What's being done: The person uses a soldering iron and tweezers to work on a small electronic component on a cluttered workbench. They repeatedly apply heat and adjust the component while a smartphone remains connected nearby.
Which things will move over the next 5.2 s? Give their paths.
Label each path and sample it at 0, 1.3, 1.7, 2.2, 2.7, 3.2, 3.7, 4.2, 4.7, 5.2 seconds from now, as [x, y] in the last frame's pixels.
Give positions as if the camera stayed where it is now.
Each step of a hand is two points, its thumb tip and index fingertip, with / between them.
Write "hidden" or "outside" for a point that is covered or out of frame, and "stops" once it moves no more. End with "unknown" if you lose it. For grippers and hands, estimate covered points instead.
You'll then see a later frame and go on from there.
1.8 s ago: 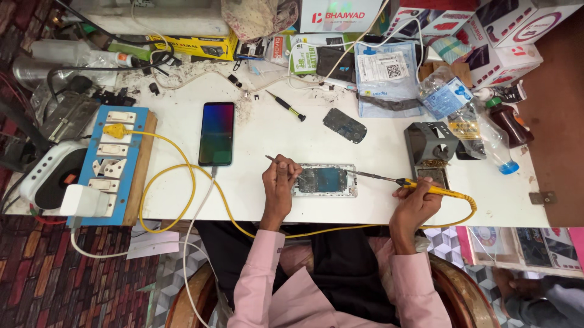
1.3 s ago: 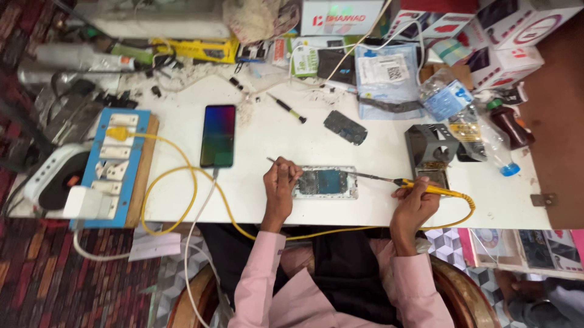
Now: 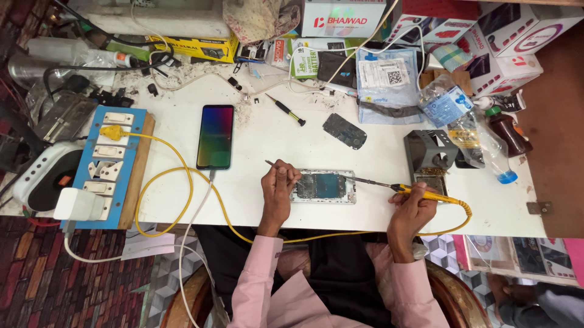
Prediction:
right hand: [423, 182]/[409, 188] [424, 181]/[412, 189] [425, 181]/[414, 189] [423, 182]/[413, 188] [421, 180]/[411, 188] [417, 180]/[408, 188] [418, 180]/[408, 188] [434, 194]/[424, 196] [426, 188]/[414, 193] [430, 192]/[417, 195]

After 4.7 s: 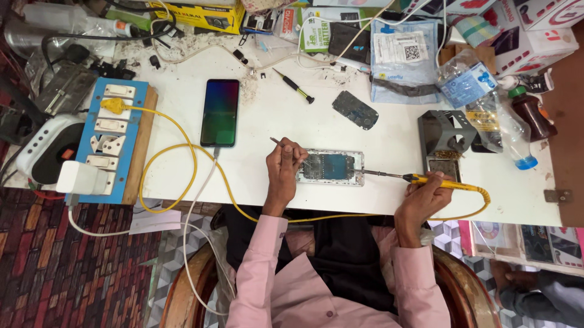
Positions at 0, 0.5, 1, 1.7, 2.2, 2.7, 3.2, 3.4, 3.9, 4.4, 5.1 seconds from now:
right hand: [442, 172]/[429, 177] [447, 176]/[432, 180] [446, 173]/[430, 178] [443, 174]/[428, 180] [446, 173]/[428, 178] [442, 175]/[427, 180] [443, 176]/[429, 179] [446, 180]/[431, 182] [452, 179]/[439, 183] stops

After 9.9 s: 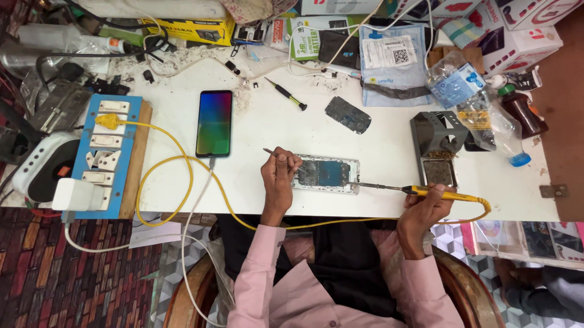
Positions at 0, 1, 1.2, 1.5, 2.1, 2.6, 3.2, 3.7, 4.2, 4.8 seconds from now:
yellow soldering iron: [416, 190] [414, 190] [415, 190] [414, 190] [414, 190] [413, 187] [415, 187] [416, 188] [414, 190] [424, 179]
right hand: [442, 185]/[432, 188] [440, 185]/[430, 188] [439, 185]/[429, 188] [440, 185]/[431, 188] [440, 185]/[432, 188] [438, 182]/[428, 186] [441, 183]/[431, 188] [441, 183]/[431, 187] [438, 182]/[428, 185] [447, 170]/[433, 173]

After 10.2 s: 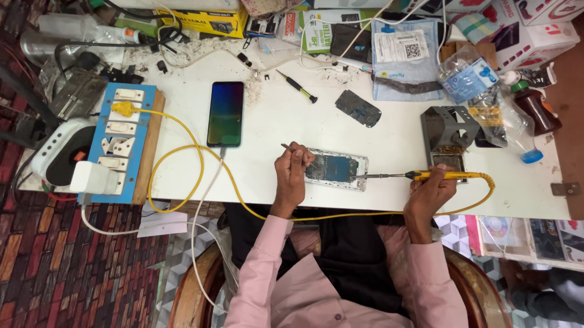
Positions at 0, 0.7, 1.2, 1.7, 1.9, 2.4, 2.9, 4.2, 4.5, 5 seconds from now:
right hand: [443, 165]/[431, 171] [442, 163]/[430, 169] [442, 163]/[430, 172] [443, 164]/[432, 171] [443, 165]/[432, 171] [445, 167]/[434, 171] [451, 169]/[441, 172] [453, 171]/[441, 177] [449, 165]/[440, 177] [444, 168]/[435, 173]

